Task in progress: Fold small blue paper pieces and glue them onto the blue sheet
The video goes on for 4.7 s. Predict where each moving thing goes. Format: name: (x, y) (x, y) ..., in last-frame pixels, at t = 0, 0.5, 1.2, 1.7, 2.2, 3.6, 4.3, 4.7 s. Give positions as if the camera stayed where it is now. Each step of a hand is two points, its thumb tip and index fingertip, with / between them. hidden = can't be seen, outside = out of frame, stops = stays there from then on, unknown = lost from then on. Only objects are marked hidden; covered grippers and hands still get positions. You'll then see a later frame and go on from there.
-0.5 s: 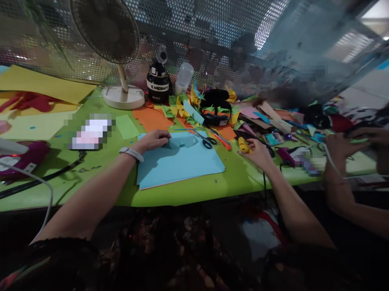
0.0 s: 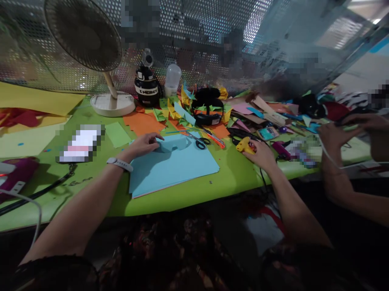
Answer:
left hand: (158, 147)/(163, 141) (153, 145)/(157, 139) (134, 134)/(139, 128) (114, 132)/(118, 124) (108, 132)/(112, 124) (161, 152)/(163, 150) (158, 148)/(158, 148) (157, 147)/(158, 149)
right hand: (244, 152)/(250, 139) (240, 154)/(246, 141) (242, 151)/(247, 142) (204, 146)/(204, 132) (124, 175)/(129, 158) (182, 128)/(163, 134) (172, 141)/(158, 138) (164, 148)/(162, 138)

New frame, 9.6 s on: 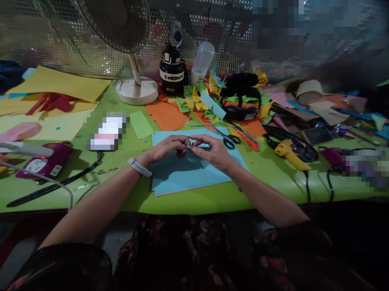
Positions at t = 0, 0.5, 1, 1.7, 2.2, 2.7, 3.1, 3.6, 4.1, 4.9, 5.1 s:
yellow hot glue gun: (288, 151) (288, 151) (288, 151) (287, 151) (301, 148) (251, 144) (213, 152) stops
left hand: (186, 148)/(187, 150) (185, 148)/(187, 149) (181, 146)/(187, 146) (178, 157)/(182, 151) (179, 154)/(182, 147) stops
right hand: (191, 150)/(189, 138) (195, 145)/(192, 136) (218, 126)/(212, 137) (285, 161)/(291, 152) (294, 154)/(298, 150) (236, 149)/(237, 151) (202, 161)/(209, 164) (201, 160)/(208, 164) (201, 160)/(207, 164) (200, 160)/(204, 162) (200, 161)/(203, 162)

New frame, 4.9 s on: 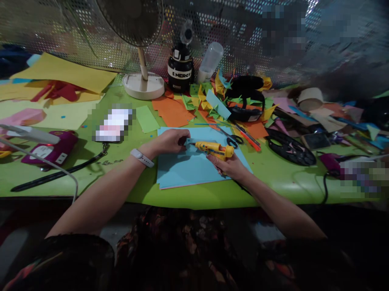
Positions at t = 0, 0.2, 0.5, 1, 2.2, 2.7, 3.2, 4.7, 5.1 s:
yellow hot glue gun: (217, 150) (217, 149) (217, 149) (217, 150) (279, 153) (281, 154) (279, 153) (280, 159) (280, 159)
small folded blue paper piece: (191, 146) (191, 146) (191, 146) (191, 147) (209, 148) stops
left hand: (183, 148)/(187, 143) (182, 148)/(187, 143) (182, 148)/(187, 143) (183, 148)/(187, 143) (172, 122)/(174, 118) (159, 110)/(163, 108) (159, 111)/(162, 108) (191, 205)/(187, 173) (176, 181)/(171, 152)
right hand: (206, 156)/(208, 159) (205, 157)/(207, 158) (205, 157)/(206, 158) (205, 157)/(207, 158) (283, 158)/(287, 148) (277, 156)/(284, 147) (278, 154)/(283, 146) (204, 191)/(208, 160) (210, 186)/(212, 157)

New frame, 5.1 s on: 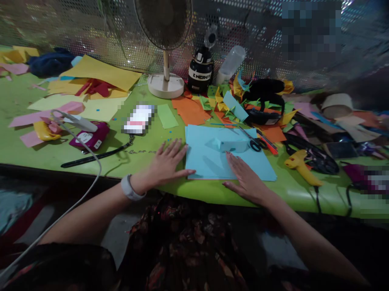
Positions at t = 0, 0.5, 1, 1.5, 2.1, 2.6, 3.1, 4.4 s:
left hand: (192, 174)/(188, 148) (190, 168)/(184, 145) (155, 113)/(157, 115) (161, 95)/(163, 99) (161, 98)/(160, 97) (157, 96)/(157, 96) (166, 108)/(167, 103) (223, 153)/(216, 147)
right hand: (223, 183)/(228, 155) (223, 182)/(227, 155) (216, 172)/(218, 147) (176, 160)/(173, 140) (167, 152)/(169, 135) (146, 155)/(150, 139) (195, 125)/(184, 128) (245, 138)/(228, 133)

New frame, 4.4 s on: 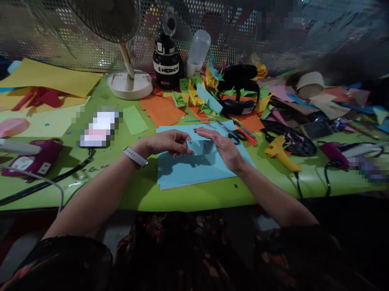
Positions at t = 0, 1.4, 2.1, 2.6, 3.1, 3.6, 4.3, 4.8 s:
small folded blue paper piece: (199, 146) (194, 140) (195, 138) (195, 138) (195, 138) (196, 139) (199, 146) (199, 145)
left hand: (193, 156)/(187, 150) (194, 149)/(189, 144) (199, 145)/(191, 140) (200, 147)/(190, 143) (200, 147)/(191, 142) (200, 149)/(191, 142) (199, 155)/(194, 147) (201, 152)/(195, 148)
right hand: (213, 137)/(196, 133) (200, 161)/(192, 137) (199, 159)/(194, 136) (203, 157)/(194, 135) (200, 159)/(193, 136) (201, 154)/(195, 136) (203, 145)/(198, 131) (202, 147)/(199, 132)

